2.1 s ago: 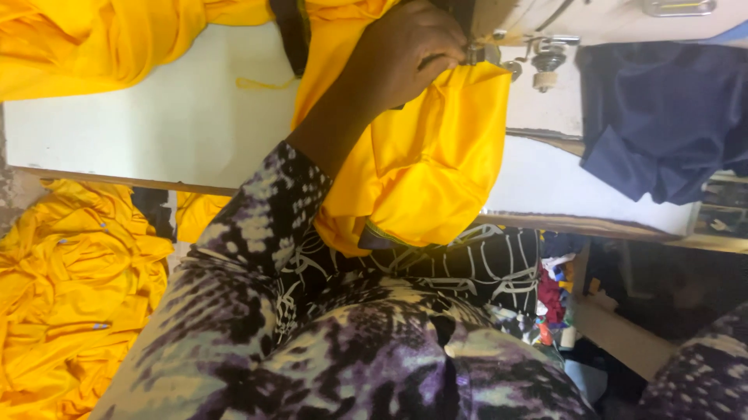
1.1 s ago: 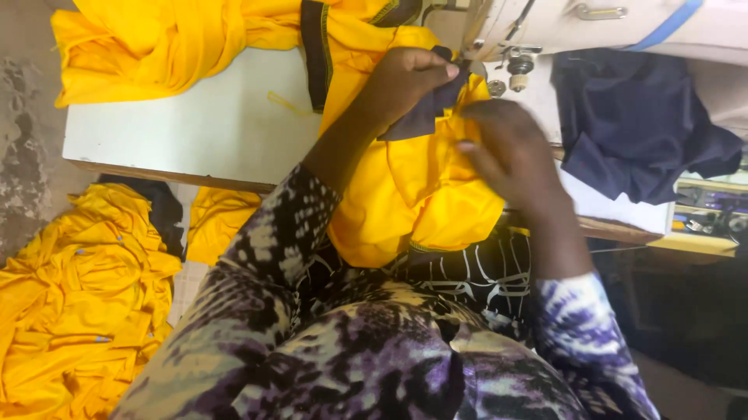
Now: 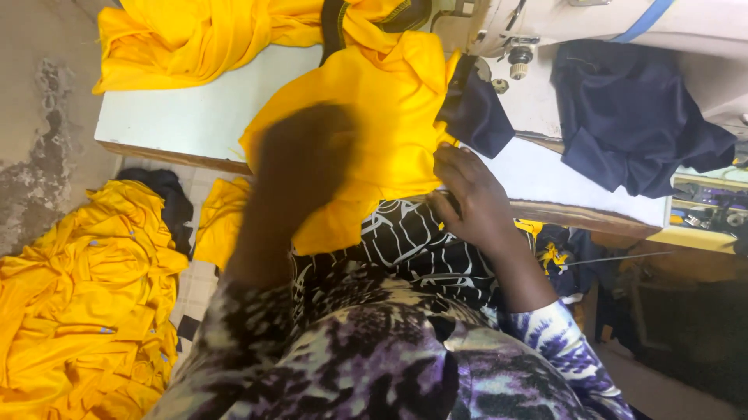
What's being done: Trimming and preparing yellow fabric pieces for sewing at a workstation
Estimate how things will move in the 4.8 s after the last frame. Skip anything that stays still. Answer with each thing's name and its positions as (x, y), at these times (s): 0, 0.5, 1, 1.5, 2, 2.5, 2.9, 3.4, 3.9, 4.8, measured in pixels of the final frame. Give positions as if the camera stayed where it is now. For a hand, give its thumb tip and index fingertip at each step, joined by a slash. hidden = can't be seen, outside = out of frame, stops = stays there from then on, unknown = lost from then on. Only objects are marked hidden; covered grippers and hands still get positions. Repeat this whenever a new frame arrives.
yellow shirt with dark trim: (368, 134) (377, 141) (380, 137) (342, 133) (341, 135) (340, 124) (346, 146) (339, 129) (343, 137) (324, 127)
navy fabric strip: (475, 111) (392, 43) (380, 43) (398, 95) (400, 95) (406, 77) (419, 97) (419, 97) (479, 131) (469, 128)
left hand: (340, 169)/(332, 131) (353, 64)/(342, 52) (457, 85)/(455, 64) (447, 150)/(452, 123) (465, 129)/(466, 111) (465, 122)/(465, 88) (452, 259)/(452, 248) (268, 137)/(250, 115) (269, 97)/(272, 79) (455, 140)/(465, 137)
right hand: (429, 194)/(434, 170) (437, 194)/(431, 175) (441, 190)/(433, 177) (444, 190)/(437, 176) (439, 185)/(442, 174) (446, 168)/(443, 158) (460, 181)/(449, 186) (433, 232)/(423, 215) (480, 172)/(493, 156) (479, 169)/(529, 155)

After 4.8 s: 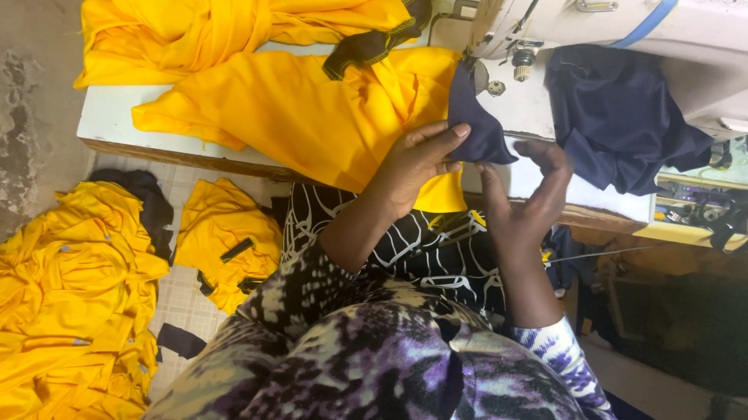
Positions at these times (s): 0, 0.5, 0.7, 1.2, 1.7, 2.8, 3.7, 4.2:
navy fabric strip: (473, 123) (486, 130) (472, 134) (477, 123) (470, 126) (443, 106) (468, 129) (502, 107)
left hand: (460, 134)/(468, 131) (478, 152)/(486, 149) (477, 158)/(483, 157) (476, 145)/(484, 122) (465, 142)/(470, 136) (422, 120)/(442, 85) (457, 144)/(469, 159) (453, 131)/(469, 121)
right hand: (485, 161)/(535, 147) (478, 172)/(479, 149) (465, 184)/(460, 164) (480, 168)/(486, 171) (481, 175)/(483, 166) (464, 163)/(478, 120) (458, 185)/(445, 186) (521, 147)/(506, 140)

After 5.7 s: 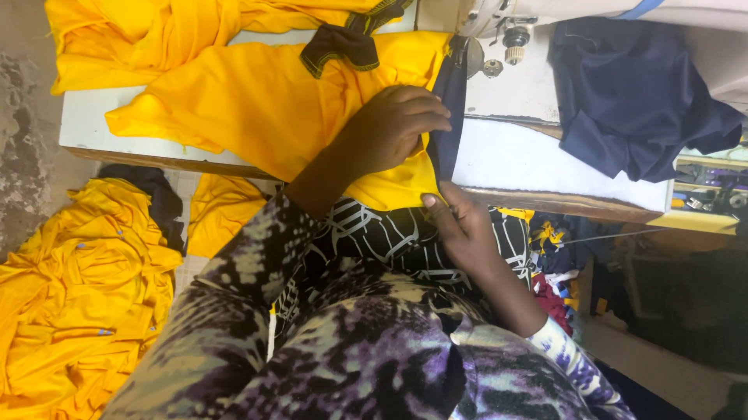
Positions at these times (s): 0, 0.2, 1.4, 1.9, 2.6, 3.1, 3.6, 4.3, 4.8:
yellow shirt with dark trim: (304, 117) (304, 110) (348, 71) (340, 78) (336, 94) (316, 92) (307, 85) (296, 59) (324, 94)
navy fabric strip: (448, 111) (445, 109) (450, 46) (452, 69) (455, 89) (447, 104) (449, 101) (442, 54) (445, 90)
right hand: (428, 197)/(427, 214) (423, 192)/(429, 212) (447, 116)/(434, 107) (437, 135)/(423, 132) (427, 176)/(410, 164) (430, 197)/(426, 194) (441, 178)/(429, 170) (450, 89)/(441, 81) (445, 127)/(436, 120)

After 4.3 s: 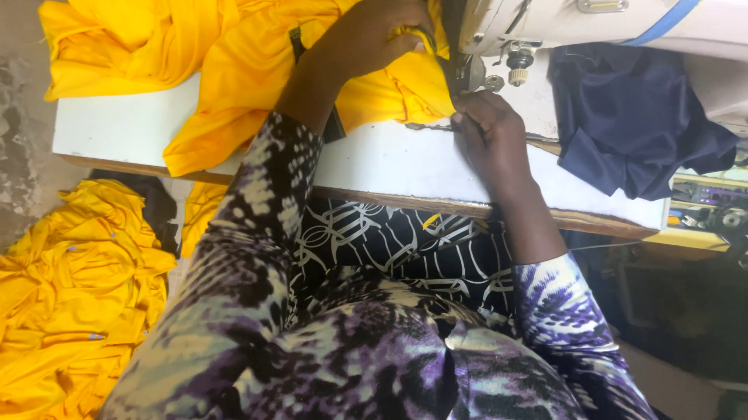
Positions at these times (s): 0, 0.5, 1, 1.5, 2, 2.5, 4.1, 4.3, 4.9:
yellow shirt with dark trim: (304, 82) (332, 116) (336, 122) (321, 133) (313, 129) (301, 89) (295, 141) (304, 140) (313, 169)
navy fabric strip: (450, 79) (452, 115) (455, 135) (453, 132) (450, 124) (457, 82) (393, 83) (392, 92) (396, 124)
left hand: (420, 38)/(427, 34) (433, 206)/(435, 197) (440, 222)/(442, 210) (440, 178)/(447, 155) (439, 164)/(442, 146) (451, 80)/(451, 62) (397, 126)/(390, 95) (404, 149)/(413, 132) (418, 173)/(423, 165)
right hand: (457, 114)/(449, 106) (452, 152)/(443, 144) (437, 216)/(443, 213) (440, 224)/(435, 214) (444, 215)/(436, 206) (458, 127)/(455, 120) unknown

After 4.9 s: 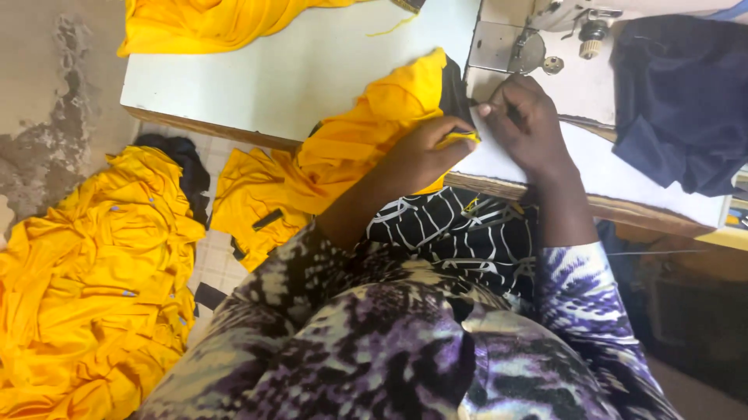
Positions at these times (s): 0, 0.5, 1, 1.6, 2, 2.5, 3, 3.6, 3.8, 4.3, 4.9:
yellow shirt with dark trim: (368, 134) (381, 137) (392, 194) (354, 208) (357, 249) (180, 252) (105, 238) hidden hidden hidden hidden
navy fabric strip: (456, 93) (463, 92) (437, 110) (385, 148) (414, 211) (142, 230) hidden hidden hidden hidden hidden
bunch of yellow shirts: (210, 23) (210, 23) (210, 23) (210, 23) (210, 23) (210, 23) (210, 23) (210, 23) outside (282, 22) (321, 17)
yellow shirt with dark cuffs: hidden hidden hidden hidden hidden hidden hidden hidden hidden (373, 138) (546, 247)
left hand: (474, 143)/(477, 138) (466, 146)/(472, 150) (437, 159)/(451, 156) (278, 52)/(297, 61) (382, 238)/(336, 225) (120, 234)/(131, 246) (29, 217)/(28, 245) (251, 212)/(253, 215) (248, 34)/(228, 26) (433, 230)/(449, 231) (361, 76)/(325, 15)
right hand: (480, 106)/(500, 125) (479, 108)/(502, 124) (522, 159)/(468, 144) (463, 255)/(497, 275) (453, 243)/(447, 215) (441, 169)/(439, 165) (443, 160)/(447, 159) (448, 167)/(443, 168) (438, 169)/(453, 172) (439, 187)/(466, 108) (547, 197)/(521, 174)

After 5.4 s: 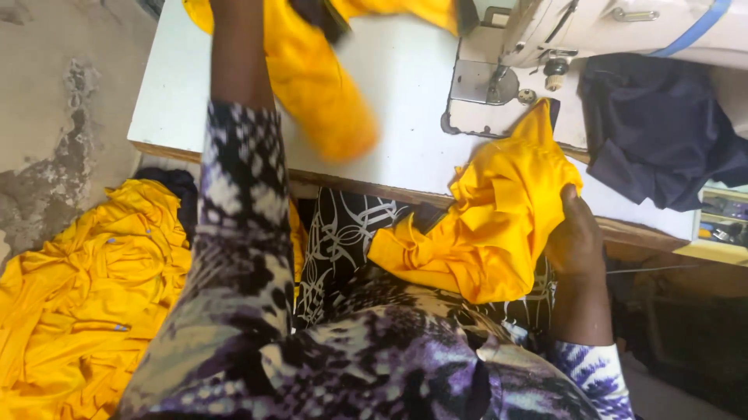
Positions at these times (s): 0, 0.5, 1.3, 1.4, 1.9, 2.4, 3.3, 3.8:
bunch of yellow shirts: (310, 52) (287, 16) stops
yellow shirt with dark cuffs: (497, 222) (506, 218) (414, 213) (420, 219) (415, 223) (420, 223) (406, 190) (416, 185)
black-handled scissors: hidden hidden outside outside (504, 267) (497, 260) outside outside
left hand: (318, 34)/(310, 29) (473, 168)/(486, 132) (468, 150)/(462, 158) (487, 179)/(471, 191) (475, 183)/(475, 164) (467, 198)/(479, 174) (463, 172)/(476, 171) (474, 179)/(484, 177)
right hand: (566, 175)/(525, 155) (550, 186)/(539, 156) outside outside (524, 329)/(514, 323) (498, 303)/(496, 300) outside outside

